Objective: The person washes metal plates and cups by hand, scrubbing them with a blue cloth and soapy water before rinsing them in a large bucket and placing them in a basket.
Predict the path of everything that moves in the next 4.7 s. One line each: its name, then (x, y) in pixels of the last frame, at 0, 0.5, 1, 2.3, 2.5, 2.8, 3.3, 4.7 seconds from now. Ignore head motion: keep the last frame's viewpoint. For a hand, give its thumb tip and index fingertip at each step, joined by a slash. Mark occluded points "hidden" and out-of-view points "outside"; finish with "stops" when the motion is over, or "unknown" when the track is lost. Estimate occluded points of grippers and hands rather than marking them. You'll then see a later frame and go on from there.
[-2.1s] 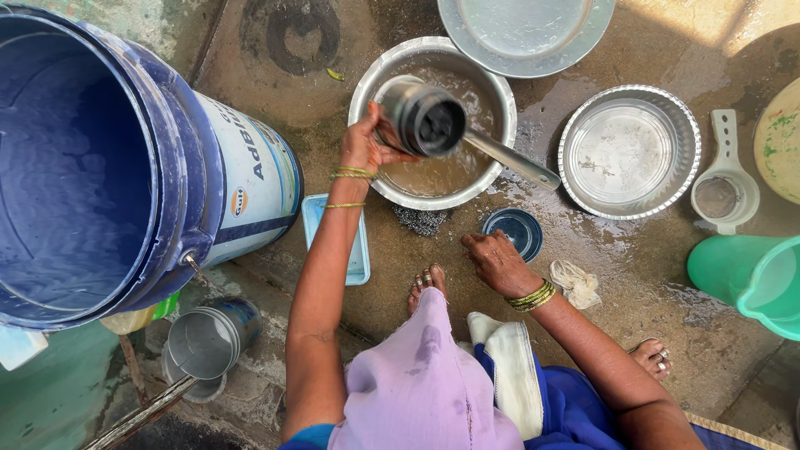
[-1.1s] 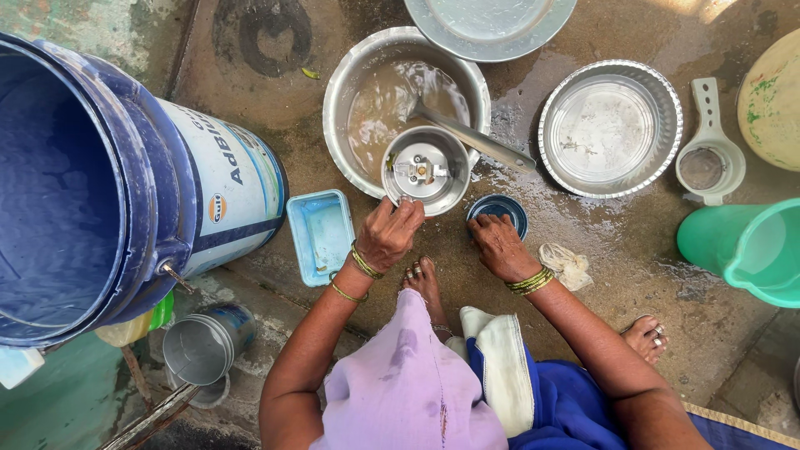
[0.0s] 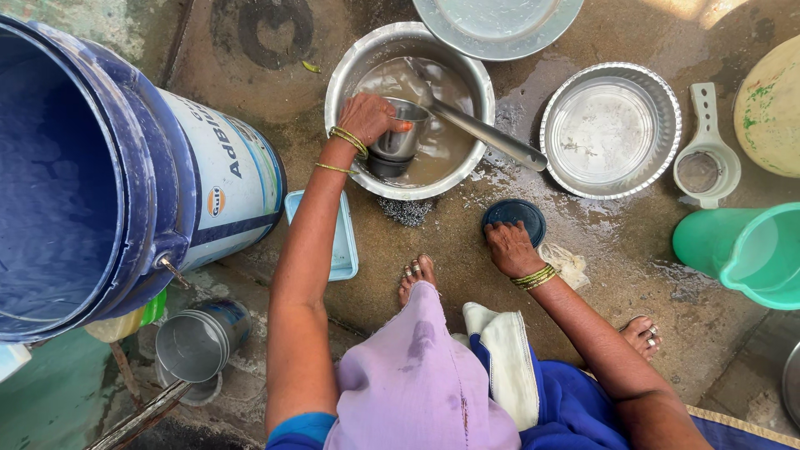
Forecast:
steel mixer jar with black base: (394, 135) (397, 129) (399, 111) (485, 200) (513, 236) (511, 255) (488, 254) (482, 259)
whitish scrubbing cloth: (565, 265) (565, 265) (565, 265) (565, 265) (565, 265) hidden hidden (597, 187)
steel plate with fluted rim: (610, 130) (610, 130) (610, 130) (610, 130) (610, 130) (610, 130) (610, 130) (595, 113)
left hand: (410, 132)/(383, 135) (401, 109)/(387, 99) (351, 86)/(372, 100) (470, 242)/(449, 227) (494, 266)/(481, 253) (487, 267)/(484, 261) (459, 269)/(460, 260) (433, 251)/(432, 245)
right hand: (496, 243)/(488, 228) (494, 245)/(489, 230) (491, 244)/(489, 231) (565, 226)/(567, 222) (578, 248)/(574, 244) (539, 266)/(546, 254) (539, 255)/(543, 248) (604, 162)/(612, 149)

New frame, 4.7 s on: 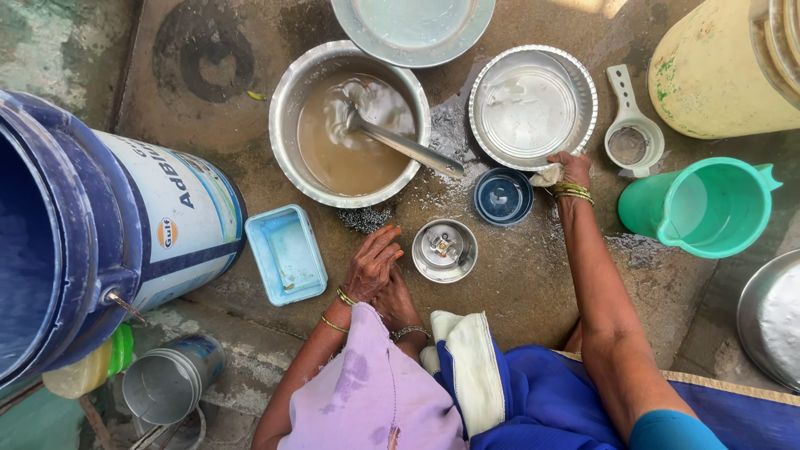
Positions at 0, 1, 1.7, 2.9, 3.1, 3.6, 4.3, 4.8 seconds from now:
whitish scrubbing cloth: (546, 175) hidden (589, 169) (266, 256) (271, 249) (294, 221) (271, 246) (322, 250)
steel plate with fluted rim: (532, 108) (469, 69) (575, 95) stops
light blue rectangular soap dish: (286, 255) (286, 255) (286, 255) (321, 244) (323, 241) (321, 243) (324, 240) (317, 235)
left hand: (399, 254)/(397, 248) (360, 157)/(352, 142) (286, 231)/(272, 225) (312, 261)/(302, 256) (312, 259)/(302, 255) (314, 258)/(302, 258) (318, 252)/(305, 253) (313, 237)/(302, 236)
right hand: (551, 153)/(556, 141) (527, 119)/(529, 99) (603, 136)/(623, 116) (315, 254)/(288, 232) (326, 259)/(292, 248) (333, 229)/(313, 212) (321, 247)/(292, 236) (346, 237)/(328, 222)

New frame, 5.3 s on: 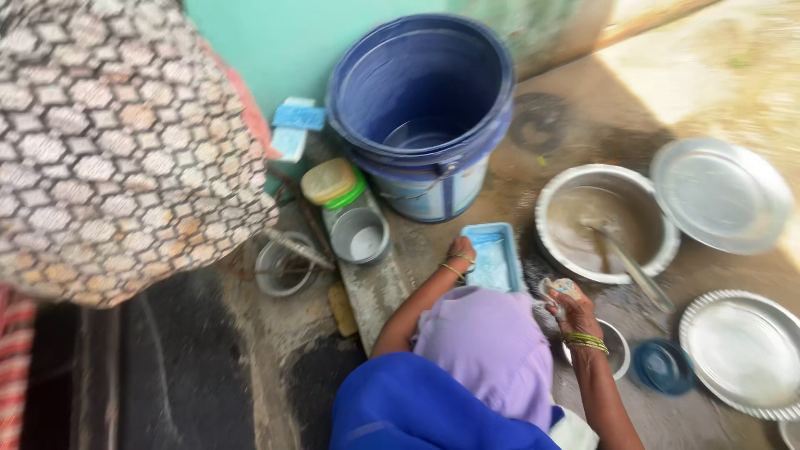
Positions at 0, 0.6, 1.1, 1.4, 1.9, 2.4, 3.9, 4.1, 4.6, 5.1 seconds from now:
round dark blue plastic lid: (662, 366) (662, 366) (668, 370) (670, 372) outside outside outside outside outside outside
whitish scrubbing cloth: (556, 292) outside outside outside hidden hidden hidden hidden hidden hidden
light blue rectangular soap dish: (490, 257) (538, 305) stops
left hand: (475, 245)/(471, 243) (642, 221)/(636, 200) (673, 383)/(692, 381) (671, 385)/(684, 386) outside outside outside outside outside outside
right hand: (554, 293)/(554, 280) outside outside outside outside outside outside outside outside outside

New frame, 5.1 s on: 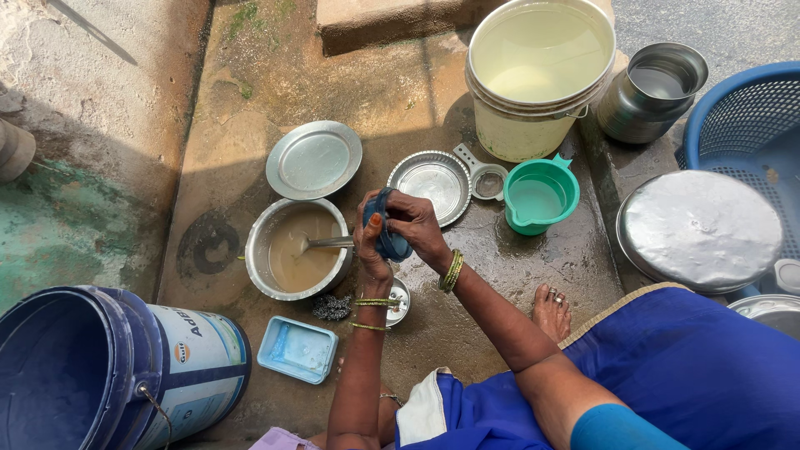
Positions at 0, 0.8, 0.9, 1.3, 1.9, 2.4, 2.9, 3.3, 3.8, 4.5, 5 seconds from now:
round dark blue plastic lid: (388, 225) (385, 223) (384, 225) (391, 229) (392, 229) (373, 221) (375, 222) (369, 225) (369, 228) stops
left hand: (373, 218)/(378, 192) (364, 217)/(375, 194) (356, 214)/(373, 201) (374, 213)/(383, 200) (386, 219)/(384, 195) (377, 223)/(364, 191) (377, 232)/(356, 200) (331, 212)/(355, 211) (356, 222)/(359, 204) (359, 219)/(364, 206) (382, 226)/(361, 205)
right hand: (378, 226)/(370, 207) (385, 240)/(374, 222) (382, 249)/(372, 235) (392, 214)/(383, 204) (383, 224)/(376, 210) (381, 239)/(370, 235) (393, 216)/(380, 232) (368, 246)/(367, 242) (378, 223)/(375, 238) (382, 226)/(376, 244) (395, 218)/(388, 240)

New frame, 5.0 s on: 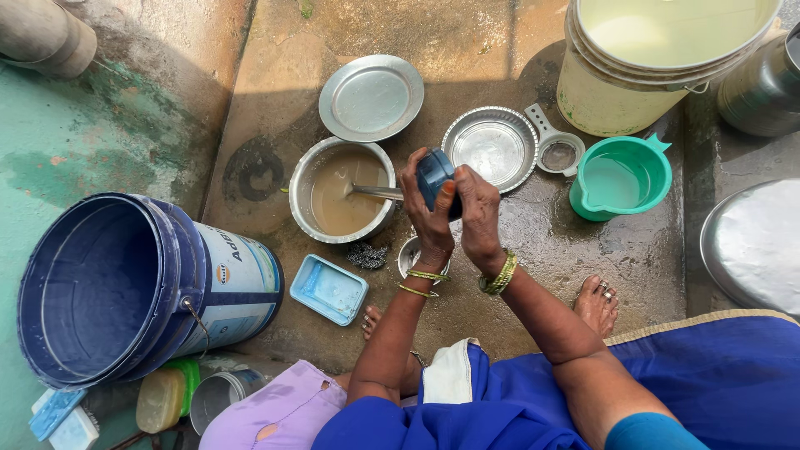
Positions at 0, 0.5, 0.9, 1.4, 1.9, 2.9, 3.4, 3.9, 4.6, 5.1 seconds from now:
round dark blue plastic lid: (438, 183) (426, 184) (456, 201) (426, 190) (439, 199) (454, 212) (455, 213) (461, 208) (435, 194) (418, 186)
whitish scrubbing cloth: hidden hidden (496, 165) (487, 175) (477, 187) hidden hidden (505, 193) hidden hidden
left hand: (447, 184)/(425, 154) (390, 159)/(412, 160) (454, 200)/(438, 192) (444, 186)/(433, 183) (437, 205)/(421, 199) (472, 229)/(460, 218) (464, 232)/(449, 221) (434, 204)/(426, 195) (418, 182)/(437, 180) (387, 167)/(406, 168)
right hand: (461, 176)/(447, 198) (423, 208)/(421, 209) (508, 150)/(491, 166) (437, 188)/(438, 180) (471, 191)/(461, 176) (452, 187)/(454, 207) (460, 184)/(465, 210) (484, 162)/(491, 193) (418, 192)/(418, 154) (431, 185)/(425, 153)

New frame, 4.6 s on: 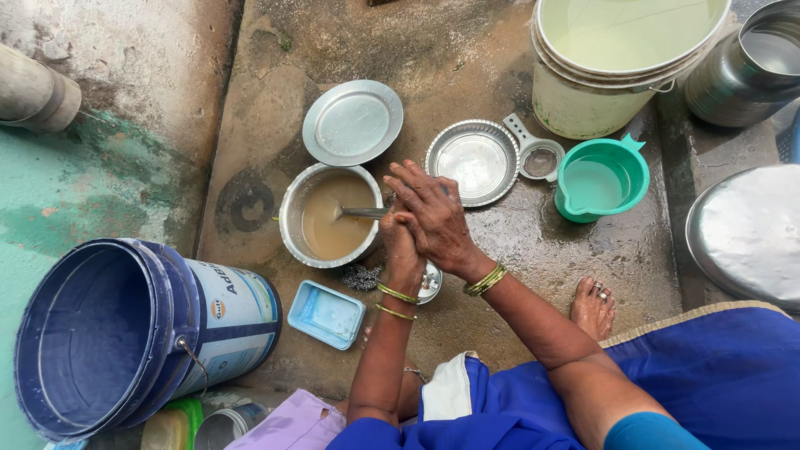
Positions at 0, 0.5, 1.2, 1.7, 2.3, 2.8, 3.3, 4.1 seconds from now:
round dark blue plastic lid: (416, 211) (400, 204) (404, 210) (445, 233) (441, 243) (426, 220) (442, 236) (472, 209)
left hand: (399, 201)/(418, 196) (368, 189)/(387, 188) (364, 197)/(392, 189) (430, 212)/(432, 240) (466, 264)/(447, 239) (433, 233)/(423, 217) (466, 253)/(446, 236) (485, 225)/(475, 223)
right hand: (397, 212)/(394, 175) (410, 204)/(401, 173) (408, 205)/(399, 175) (424, 193)/(411, 192) (425, 220)/(413, 216) (464, 178)/(440, 187) (433, 196)/(441, 217) (492, 195)/(482, 201)

